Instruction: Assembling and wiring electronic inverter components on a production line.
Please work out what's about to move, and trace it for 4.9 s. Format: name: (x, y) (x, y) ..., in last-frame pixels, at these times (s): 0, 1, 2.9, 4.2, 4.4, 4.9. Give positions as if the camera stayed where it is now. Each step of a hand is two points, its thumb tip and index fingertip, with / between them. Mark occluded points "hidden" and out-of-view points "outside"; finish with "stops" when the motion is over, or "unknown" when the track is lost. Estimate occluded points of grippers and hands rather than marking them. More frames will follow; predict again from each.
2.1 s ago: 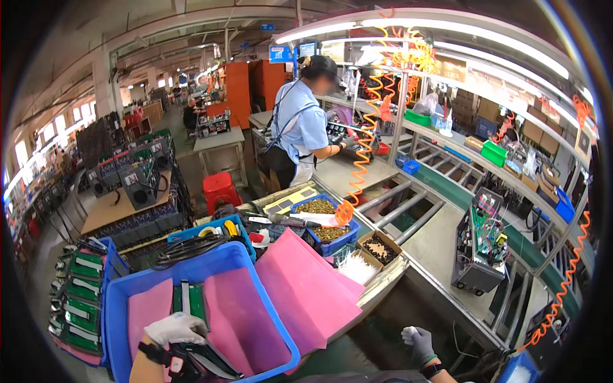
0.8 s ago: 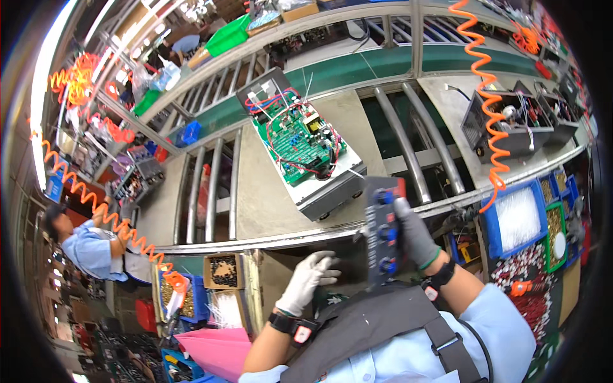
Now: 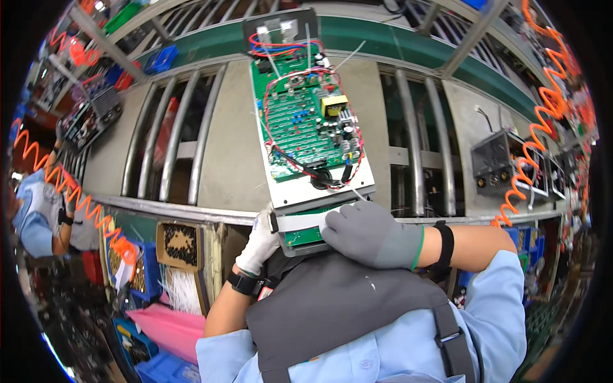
control panel with green circuit board: (311, 233) (328, 218) stops
left hand: (288, 227)/(284, 208) (281, 158)/(271, 114) (290, 169)/(296, 140) (296, 232)/(269, 187) (297, 232)/(267, 188) (295, 225)/(268, 182)
right hand: (341, 240)/(335, 230) (327, 162)/(319, 116) (325, 170)/(304, 158) (336, 170)/(325, 166) (334, 171)/(325, 167) (324, 165)/(317, 148)

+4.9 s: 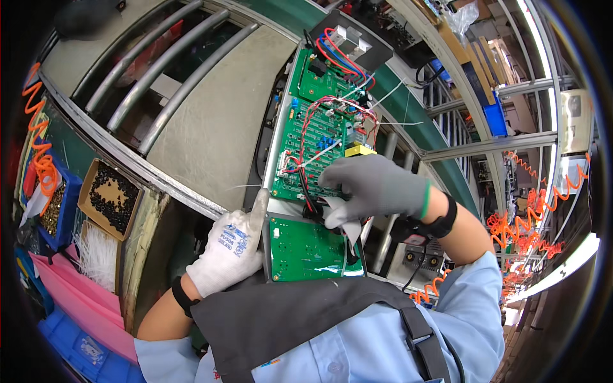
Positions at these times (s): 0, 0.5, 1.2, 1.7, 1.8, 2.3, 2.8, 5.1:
control panel with green circuit board: (311, 251) (311, 251) (311, 251) (322, 254) (327, 251) (317, 238) (345, 242) (318, 263)
left hand: (264, 243)/(258, 188) (255, 250)/(264, 194) (260, 252)/(263, 196) (251, 237)/(262, 193) (251, 237)/(261, 200) (247, 235)/(243, 211) (144, 205)/(141, 190) (240, 274)/(241, 266)
right hand: (334, 207)/(330, 184) (340, 204)/(337, 199) (326, 213)/(332, 195) (375, 245)/(377, 209) (355, 258)/(361, 225) (335, 244)/(347, 224) (358, 251)/(352, 244) (292, 378)/(311, 346)

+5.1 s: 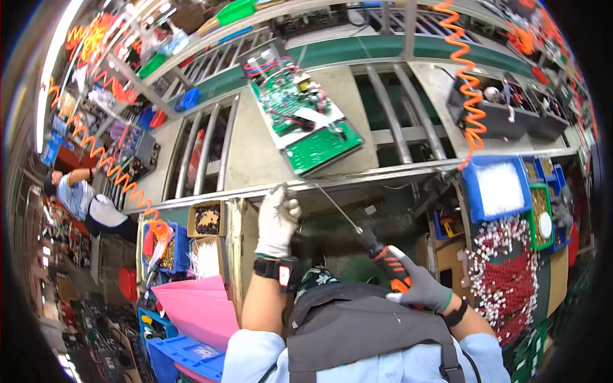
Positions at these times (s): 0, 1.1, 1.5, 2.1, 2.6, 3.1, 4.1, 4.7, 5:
control panel with green circuit board: (323, 148) (323, 148) (323, 148) (323, 148) (324, 134) (306, 124) (302, 121) (298, 119) (298, 119)
orange and black electric screwdriver: (385, 260) (338, 233) (366, 246) (392, 242) (408, 243) (391, 215) (385, 203) (364, 242) (353, 238)
left hand: (278, 186)/(279, 184) (235, 188)/(241, 187) (262, 181)/(271, 177) (280, 167)/(290, 160) (309, 150)/(308, 134) (294, 131)/(288, 126) (291, 125)/(285, 122) (267, 195)/(271, 195) (274, 188)/(282, 190)
right hand: (393, 296)/(396, 246) (355, 267)/(345, 220) (380, 282)/(374, 229) (393, 286)/(395, 235) (403, 279)/(412, 238) (383, 243)/(394, 201) (380, 223)/(381, 194) (376, 272)/(369, 234) (366, 269)/(360, 226)

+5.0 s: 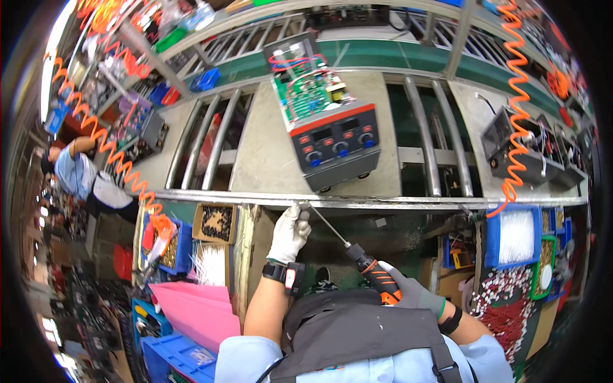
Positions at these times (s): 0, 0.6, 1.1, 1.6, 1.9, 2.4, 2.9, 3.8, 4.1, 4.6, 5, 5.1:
control panel with green circuit board: (335, 137) (335, 137) (335, 137) (335, 137) (335, 137) (335, 137) (335, 137) (333, 133) (311, 104) hidden hidden hidden
inverter chassis with green top board: (316, 107) (316, 107) (316, 107) (316, 107) (316, 107) (316, 107) (316, 107) (312, 99) (279, 87) (209, 98) stops
orange and black electric screwdriver: (374, 273) (355, 278) (367, 288) (351, 254) (342, 257) (335, 270) (477, 319) (502, 311) (509, 308) stops
gray pallet board: (311, 144) (311, 144) (311, 144) (311, 144) (311, 144) (311, 144) (311, 144) (311, 144) (295, 135) (245, 110) stops
left hand: (294, 204)/(303, 207) (291, 197)/(298, 199) (308, 197)/(316, 206) (322, 186)/(332, 190) (301, 181)/(300, 170) (316, 181)/(314, 175) (299, 173)/(297, 174) (313, 183)/(313, 182) (301, 160)/(300, 160) (284, 163)/(281, 170) (506, 146)/(507, 140) (507, 146)/(505, 141)
right hand: (381, 307)/(382, 261) (363, 308)/(371, 265) (374, 317)/(376, 277) (345, 291)/(366, 241) (346, 293)/(346, 261) (328, 307)/(352, 263) (486, 314)/(485, 315) (353, 152)/(385, 143) (342, 140)/(345, 142) (465, 152)/(474, 151) (476, 163)/(501, 164) (478, 164)/(502, 165)

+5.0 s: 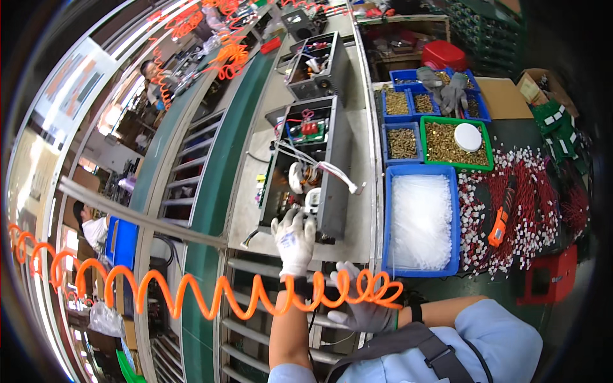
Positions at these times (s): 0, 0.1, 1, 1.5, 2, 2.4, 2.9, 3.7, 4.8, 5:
open inverter chassis with white wires: (305, 170) (308, 171) (290, 311) (279, 371) outside (279, 377) outside stops
gray pallet board: (302, 191) (303, 192) (289, 296) (284, 334) (273, 346) stops
white wire bundle with connector: (330, 170) (330, 170) (330, 170) (225, 345) outside outside outside outside outside outside
left hand: (312, 227)/(303, 218) (312, 225)/(305, 220) (297, 365)/(291, 358) outside outside outside/(238, 382) outside outside outside outside
right hand: (334, 316)/(338, 275) (335, 314)/(340, 275) (353, 295)/(354, 270) (208, 336)/(205, 326) (235, 369)/(225, 357) (283, 381)/(245, 373) outside/(252, 379) outside outside outside

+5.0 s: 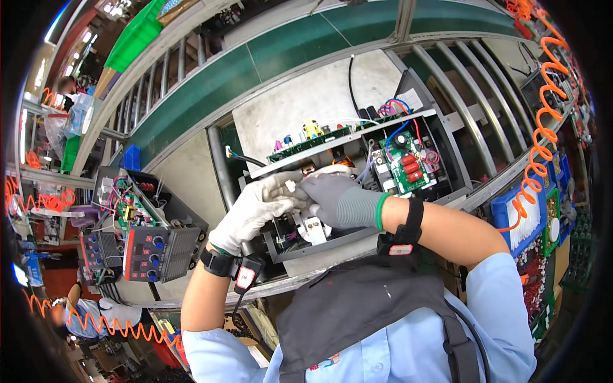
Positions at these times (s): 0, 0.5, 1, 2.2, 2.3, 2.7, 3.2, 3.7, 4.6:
white wire bundle with connector: (292, 188) (303, 187) (299, 191) (310, 200) (312, 200) (308, 208) (306, 198) (314, 180) hidden
left hand: (296, 197)/(301, 179) (286, 178)/(281, 171) (280, 187)/(280, 187) (301, 186)/(301, 192) (303, 188)/(303, 198) (295, 194)/(298, 195) (291, 193)/(295, 196) (292, 191)/(289, 195) (350, 178)/(347, 170)
right hand: (312, 212)/(302, 193) (413, 119)/(401, 102) (402, 107)/(389, 90) (417, 107)/(413, 77) (412, 107)/(409, 76) (411, 112)/(406, 77) (408, 112)/(404, 78) (446, 144)/(441, 107) (382, 249)/(386, 224)

